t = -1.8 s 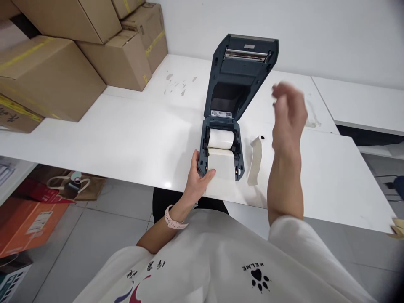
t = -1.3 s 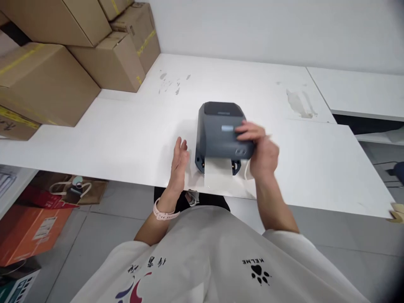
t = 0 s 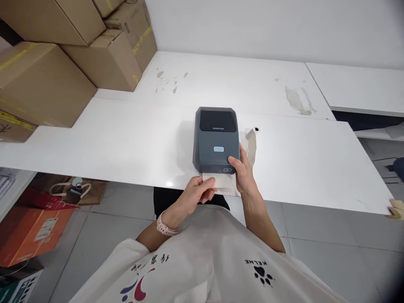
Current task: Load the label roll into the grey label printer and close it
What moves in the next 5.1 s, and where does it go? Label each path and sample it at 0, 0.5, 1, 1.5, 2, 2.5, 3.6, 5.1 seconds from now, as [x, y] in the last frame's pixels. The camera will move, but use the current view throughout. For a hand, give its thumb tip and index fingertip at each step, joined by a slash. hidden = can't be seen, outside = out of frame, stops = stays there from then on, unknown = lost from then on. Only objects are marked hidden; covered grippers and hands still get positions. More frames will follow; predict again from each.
grey label printer's hinged lid: [217, 140] [216, 139] [223, 124] [224, 70] stops
large wide white label roll: [214, 134] [214, 134] [214, 134] [214, 134] [210, 133] [268, 99] [245, 113] [245, 113]
small narrow white label roll: [255, 131] [255, 131] [255, 131] [255, 131] [255, 131] hidden [257, 123] [212, 140]
left hand: [218, 178]/[215, 194] [192, 163]/[191, 153] [193, 146]/[193, 127] [200, 142]/[197, 123] [198, 142]/[197, 123] [198, 142]/[197, 122] [198, 142]/[197, 122] [206, 137]/[197, 121]
right hand: [229, 155]/[236, 138] [222, 148]/[238, 124] [256, 143]/[260, 114] [235, 79]/[255, 44] [209, 143]/[202, 125] [256, 116]/[263, 74] [252, 134]/[241, 125] [212, 184]/[205, 163]

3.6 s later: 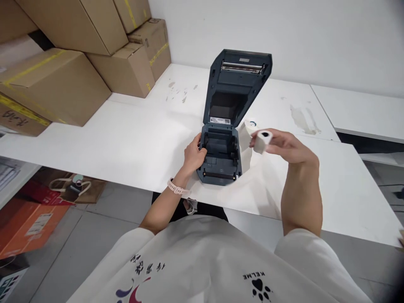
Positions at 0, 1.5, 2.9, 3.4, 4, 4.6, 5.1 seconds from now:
grey label printer's hinged lid: [235, 87] [235, 87] [222, 151] [223, 151] [220, 152] [235, 114] [233, 89]
small narrow white label roll: [263, 139] [217, 151] hidden hidden hidden [219, 152] [219, 152]
left hand: [203, 151]/[203, 132] [211, 147]/[204, 131] [216, 164]/[207, 145] [217, 192]/[213, 201] [195, 177]/[192, 164] [205, 140]/[201, 124] [208, 150]/[203, 128]
right hand: [257, 149]/[247, 139] [214, 195]/[209, 173] [231, 165]/[241, 144] [231, 166]/[240, 144] [222, 160]/[244, 132] [260, 133]/[265, 108] [245, 99]/[250, 78]

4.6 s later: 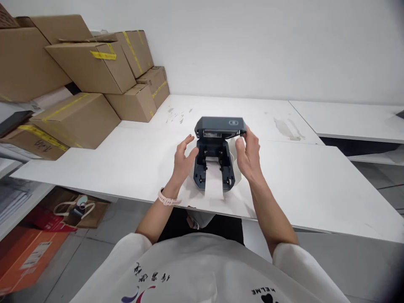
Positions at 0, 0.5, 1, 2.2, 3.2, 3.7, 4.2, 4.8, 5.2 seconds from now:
grey label printer's hinged lid: [220, 128] [217, 110] [218, 109] [218, 109] [218, 109] [218, 109] [217, 133] [215, 158] [215, 160]
large wide white label roll: [239, 138] [239, 138] [239, 138] hidden [212, 153] [212, 154] [213, 154] hidden hidden
small narrow white label roll: [213, 160] [213, 160] [214, 159] [247, 154] stops
left hand: [198, 150]/[195, 137] [204, 160]/[198, 142] [200, 161]/[195, 141] [200, 160]/[195, 142] [200, 160]/[193, 144] [204, 163]/[196, 153] [207, 170]/[197, 157] [206, 165]/[192, 152] [209, 169]/[202, 157]
right hand: [238, 140]/[240, 122] [224, 117]/[227, 102] [219, 162]/[209, 160] unknown

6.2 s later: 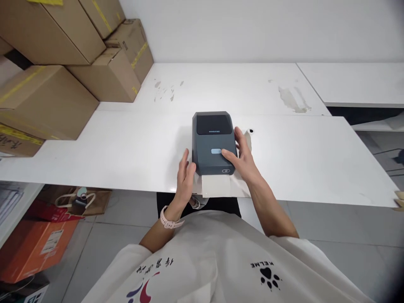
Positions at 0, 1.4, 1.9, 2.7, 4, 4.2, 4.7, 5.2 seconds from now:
grey label printer's hinged lid: [214, 143] [216, 78] [216, 78] [216, 78] [216, 78] [216, 78] [215, 137] [215, 141]
large wide white label roll: hidden [208, 136] [252, 101] [236, 113] stops
small narrow white label roll: [250, 132] [250, 132] [251, 132] [254, 132] [212, 143] stops
left hand: [192, 163]/[189, 151] [198, 146]/[189, 124] [198, 145]/[188, 124] [198, 145]/[189, 125] [205, 142]/[192, 128] [211, 157]/[191, 139] [190, 146]/[183, 135] [205, 153]/[192, 140]
right hand: [222, 151]/[235, 128] [206, 148]/[199, 128] [246, 113]/[246, 83] [253, 138]/[243, 131] [217, 164]/[212, 156] [255, 85]/[250, 70] [250, 133]/[224, 133] [228, 151]/[218, 139]

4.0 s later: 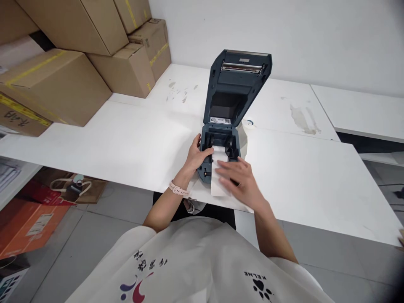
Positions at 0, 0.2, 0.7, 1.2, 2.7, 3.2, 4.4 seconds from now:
grey label printer's hinged lid: [236, 87] [236, 87] [227, 146] [224, 150] [233, 91] [236, 88] [236, 88]
large wide white label roll: [248, 125] [248, 125] [248, 125] [248, 125] [248, 125] [248, 125] [257, 125]
left hand: [214, 149]/[202, 133] [218, 165]/[199, 144] [199, 152]/[192, 139] [213, 161]/[201, 145] [211, 149]/[203, 134] [203, 151]/[201, 129] [203, 149]/[200, 130]
right hand: [224, 174]/[219, 165] [275, 102]/[271, 86] [265, 149]/[236, 144] [237, 162]/[228, 149] [291, 33]/[274, 20] [217, 152]/[211, 150] [247, 126]/[245, 123]

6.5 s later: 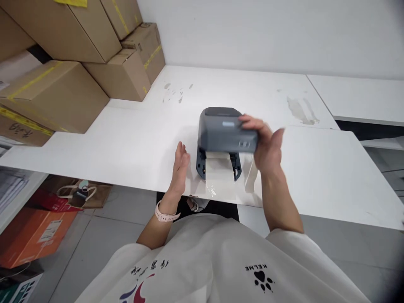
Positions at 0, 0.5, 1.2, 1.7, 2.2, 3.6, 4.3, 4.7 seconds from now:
grey label printer's hinged lid: [226, 130] [220, 148] [221, 147] [218, 148] [225, 138] [227, 84] stops
large wide white label roll: hidden hidden hidden hidden hidden [263, 114] [249, 124] [249, 124]
small narrow white label roll: [260, 145] [260, 145] [260, 145] [260, 145] [260, 145] hidden [258, 145] [213, 138]
left hand: [187, 153]/[183, 141] [210, 159]/[202, 147] [220, 193]/[214, 204] [192, 169]/[194, 165] [191, 153]/[198, 137] [200, 148]/[201, 138] stops
right hand: [271, 128]/[238, 114] [230, 160]/[239, 142] [229, 161]/[238, 143] [224, 154]/[241, 130] [258, 150]/[251, 129] [254, 128]/[254, 105] [260, 152]/[254, 145] [216, 143]/[211, 139]

